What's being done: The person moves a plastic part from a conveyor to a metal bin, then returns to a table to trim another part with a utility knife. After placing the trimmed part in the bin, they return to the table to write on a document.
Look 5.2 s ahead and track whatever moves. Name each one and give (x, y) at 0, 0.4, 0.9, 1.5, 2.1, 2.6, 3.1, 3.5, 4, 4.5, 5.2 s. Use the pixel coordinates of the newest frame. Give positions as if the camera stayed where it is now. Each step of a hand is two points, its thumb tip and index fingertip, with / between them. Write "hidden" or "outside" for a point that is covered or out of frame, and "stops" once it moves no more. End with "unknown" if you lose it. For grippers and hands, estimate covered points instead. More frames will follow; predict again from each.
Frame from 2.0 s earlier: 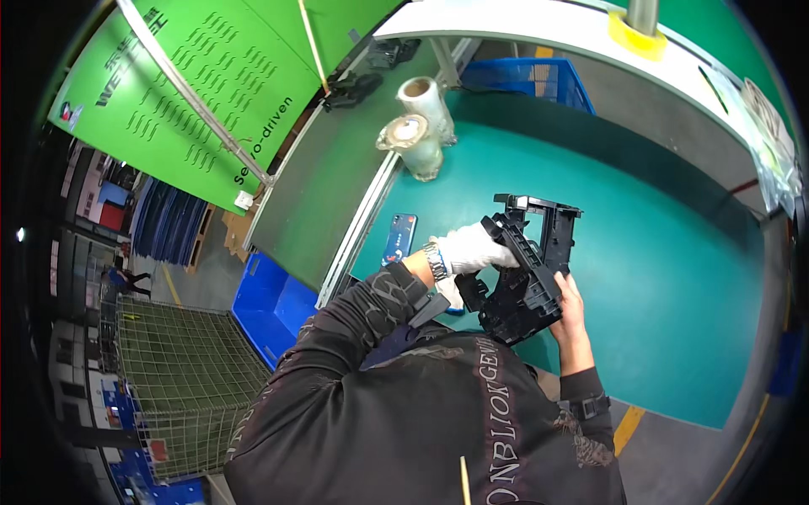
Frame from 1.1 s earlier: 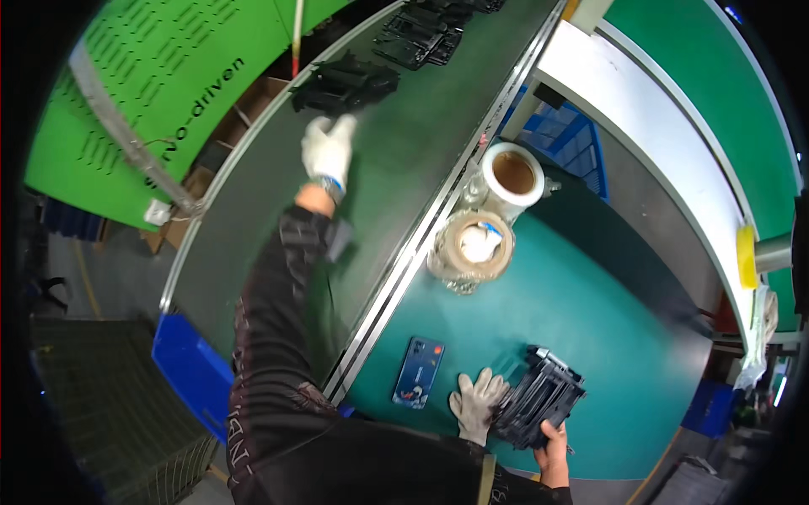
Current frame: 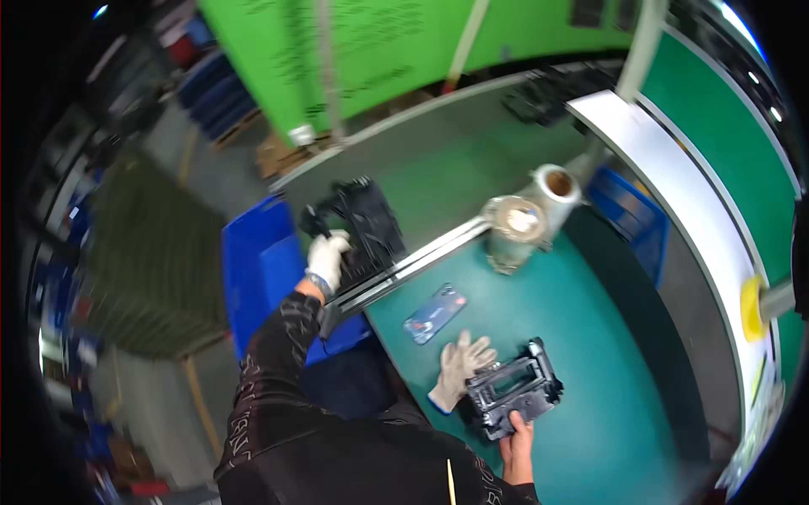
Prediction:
black plastic frame part: (513, 389) (474, 391) (262, 497) hidden hidden hidden hidden hidden hidden hidden hidden
black plastic frame part: (356, 230) (306, 445) hidden hidden hidden hidden hidden hidden hidden hidden hidden
left hand: (355, 231)/(357, 225) (302, 465)/(305, 450) unknown
right hand: (511, 416)/(523, 402) (497, 415)/(480, 403) (285, 502)/(277, 491) unknown

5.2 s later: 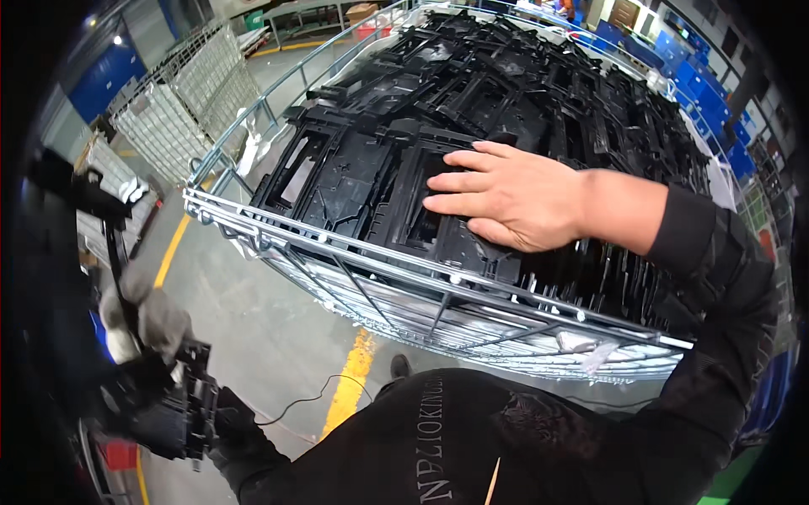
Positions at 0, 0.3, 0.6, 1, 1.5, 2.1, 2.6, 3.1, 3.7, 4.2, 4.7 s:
black plastic frame part: (449, 202) (463, 213) stops
black plastic frame part: (101, 316) (93, 176) (606, 109) (637, 213) (643, 229) (705, 189) (667, 200) (672, 181) (667, 189) (657, 201) (610, 233)
black plastic frame part: hidden hidden hidden hidden hidden (604, 253) (604, 253) (587, 259) (594, 250) (590, 253) (549, 223)
left hand: (107, 288)/(136, 298) (109, 80)/(156, 45) outside/(477, 10) (616, 182)/(601, 193) (641, 197)/(584, 182) (650, 163)/(595, 187) (575, 182)/(550, 160) (585, 188)/(571, 167) (578, 184)/(552, 158) (570, 176)/(551, 162) (541, 117)/(533, 116)
right hand: (477, 224)/(436, 201) (600, 25)/outside unknown

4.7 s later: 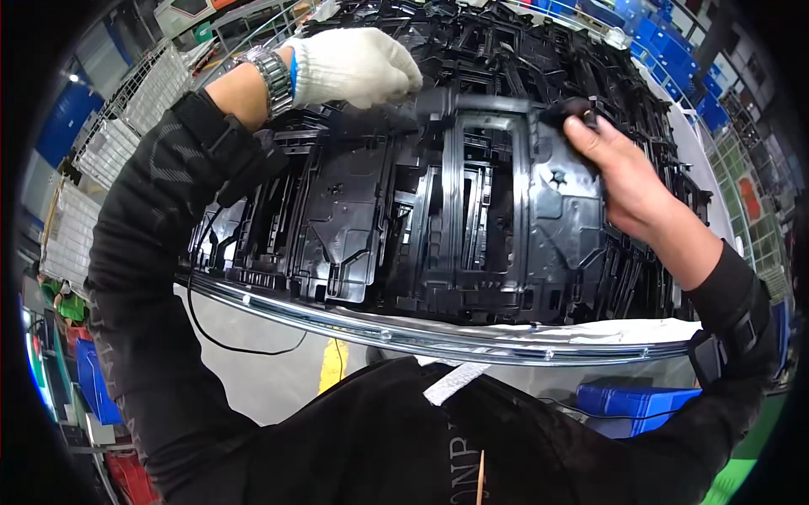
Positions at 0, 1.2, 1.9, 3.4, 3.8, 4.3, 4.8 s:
black plastic frame part: (518, 205) (531, 232) (536, 228) (544, 231) stops
black plastic frame part: (417, 208) (434, 234) (440, 222) stops
left hand: (407, 87)/(411, 86) (419, 181)/(424, 157) (314, 154)/(340, 124) (304, 151)/(346, 132) (308, 155)/(346, 135) (268, 75)/(291, 61) (330, 87)/(362, 88)
right hand: (570, 121)/(551, 122) (559, 186)/(557, 165) (573, 200)/(565, 148) (343, 121)/(387, 78) (357, 111)/(387, 101) outside (737, 301)/(754, 272)

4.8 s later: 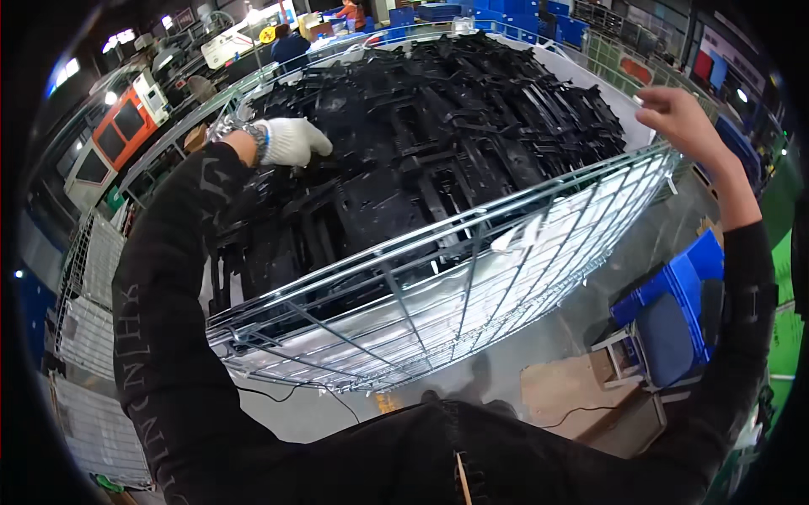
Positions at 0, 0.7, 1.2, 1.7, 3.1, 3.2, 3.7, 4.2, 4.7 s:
black plastic frame part: hidden hidden hidden hidden (759, 401) (758, 401) (769, 382) (743, 437) (687, 472)
left hand: (302, 156)/(324, 150) (414, 92)/(406, 74) (441, 68)/(432, 62) (774, 132)/(768, 120) (755, 414)/(758, 410) (753, 415)/(756, 410) (762, 389)/(765, 383) (735, 428)/(740, 425) (699, 463)/(699, 474)
right hand: (640, 112)/(640, 93) (656, 130)/(654, 123) (648, 131)/(641, 128) (721, 311)/(722, 300) (676, 470)/(674, 486) (676, 470)/(674, 486) (677, 469)/(676, 485) (727, 439)/(719, 452) (687, 480)/(679, 485)

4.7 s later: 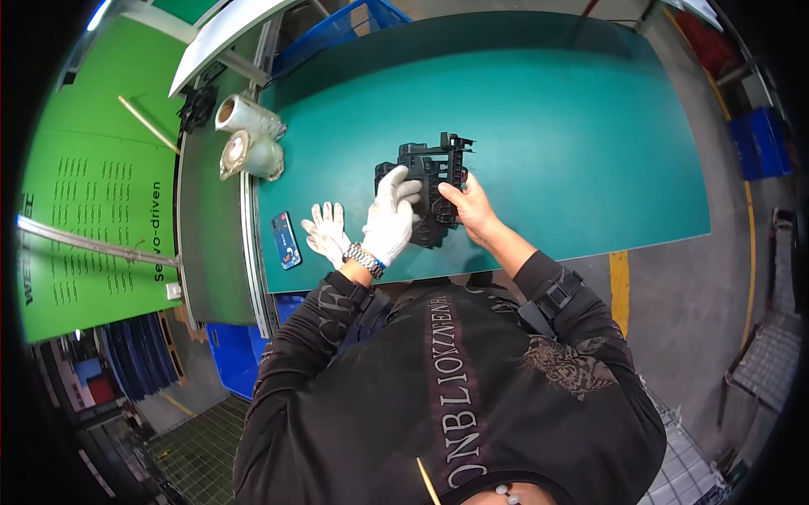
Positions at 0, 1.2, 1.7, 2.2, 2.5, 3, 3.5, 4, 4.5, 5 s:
black plastic frame part: (423, 189) (395, 203) (392, 207) (390, 207) (387, 211) (386, 213) (378, 207) (377, 207) (380, 219) (382, 205)
slim utility knife: hidden hidden hidden hidden hidden hidden (462, 231) (471, 222) (454, 164) (385, 198)
left hand: (413, 206)/(409, 173) (374, 189)/(383, 153) (378, 190)/(379, 164) (371, 192)/(372, 164) (368, 197)/(365, 167) (364, 193)/(364, 170) (368, 207)/(354, 179) (360, 213)/(342, 182) (368, 210)/(346, 176) (360, 200)/(334, 172)
right hand: (439, 184)/(443, 174) (397, 195)/(406, 165) (387, 197)/(391, 166) (403, 171)/(390, 170) (401, 184)/(389, 177) (392, 228)/(416, 169) (390, 250)/(396, 171) (487, 235)/(485, 221) (447, 187)/(445, 190) (401, 205)/(394, 192)

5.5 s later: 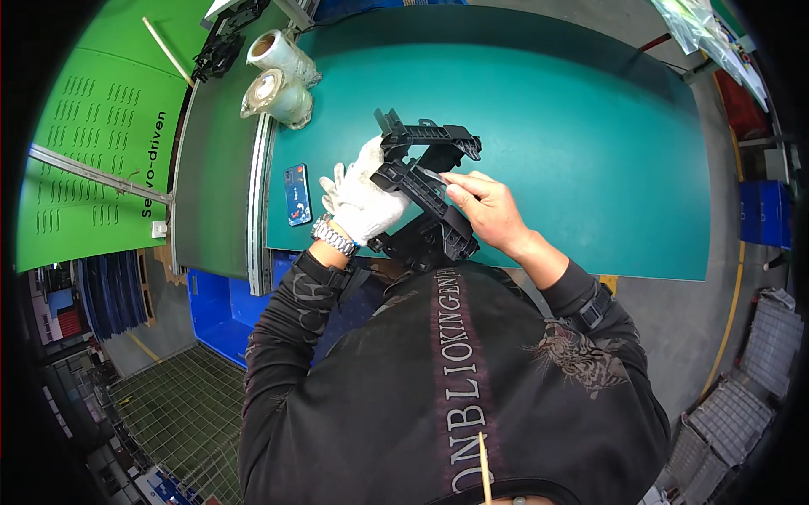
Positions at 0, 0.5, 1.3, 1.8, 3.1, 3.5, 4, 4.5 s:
black plastic frame part: (427, 189) (427, 191) (429, 192) (427, 191) (388, 142) (391, 148) (398, 149) (400, 151)
slim utility knife: (442, 179) (443, 179) (443, 177) (449, 170) (421, 201) stops
left hand: (412, 177)/(394, 145) (410, 182)/(392, 147) (419, 182)/(401, 146) (409, 174)/(390, 146) (367, 150)/(379, 148) (371, 154)/(380, 153) stops
right hand: (451, 187)/(445, 173) (448, 188)/(442, 177) (450, 185)/(442, 175) (454, 179)/(445, 175) (437, 206)/(431, 199) (434, 204)/(431, 198) (434, 204)/(432, 199) (432, 211)/(430, 206)

